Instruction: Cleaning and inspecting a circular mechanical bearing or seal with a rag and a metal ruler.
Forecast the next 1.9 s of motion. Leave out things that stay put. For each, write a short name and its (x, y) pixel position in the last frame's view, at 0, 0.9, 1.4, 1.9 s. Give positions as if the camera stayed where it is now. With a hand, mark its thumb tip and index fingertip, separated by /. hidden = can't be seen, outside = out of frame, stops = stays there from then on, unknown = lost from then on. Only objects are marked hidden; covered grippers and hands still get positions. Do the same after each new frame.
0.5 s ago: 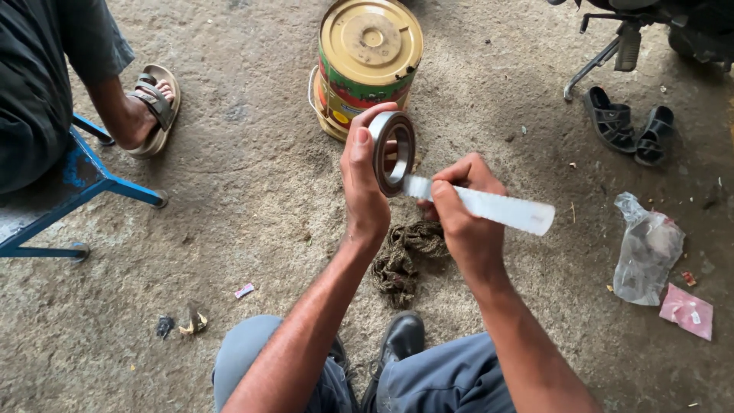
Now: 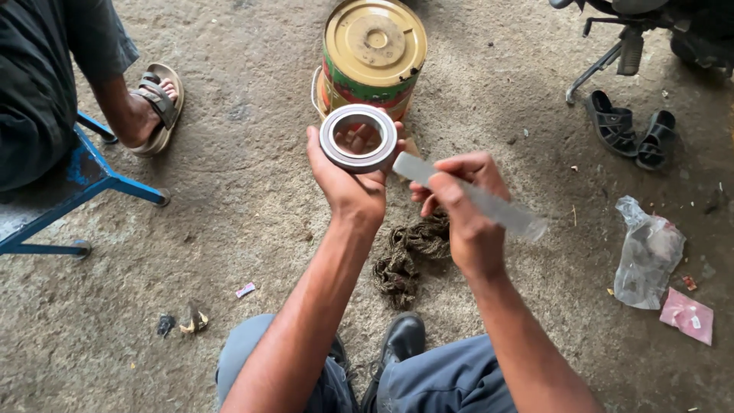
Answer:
round metal bearing: (358, 138) (380, 141) (397, 144) (399, 149)
flat steel ruler: (470, 196) (496, 192) (493, 197) (474, 206)
left hand: (309, 128)/(363, 108) (329, 116)/(390, 107) (352, 111)/(416, 111) (355, 115)/(411, 117)
right hand: (440, 175)/(442, 172) (469, 170)/(469, 168) (457, 172)/(459, 171) (436, 180)/(440, 174)

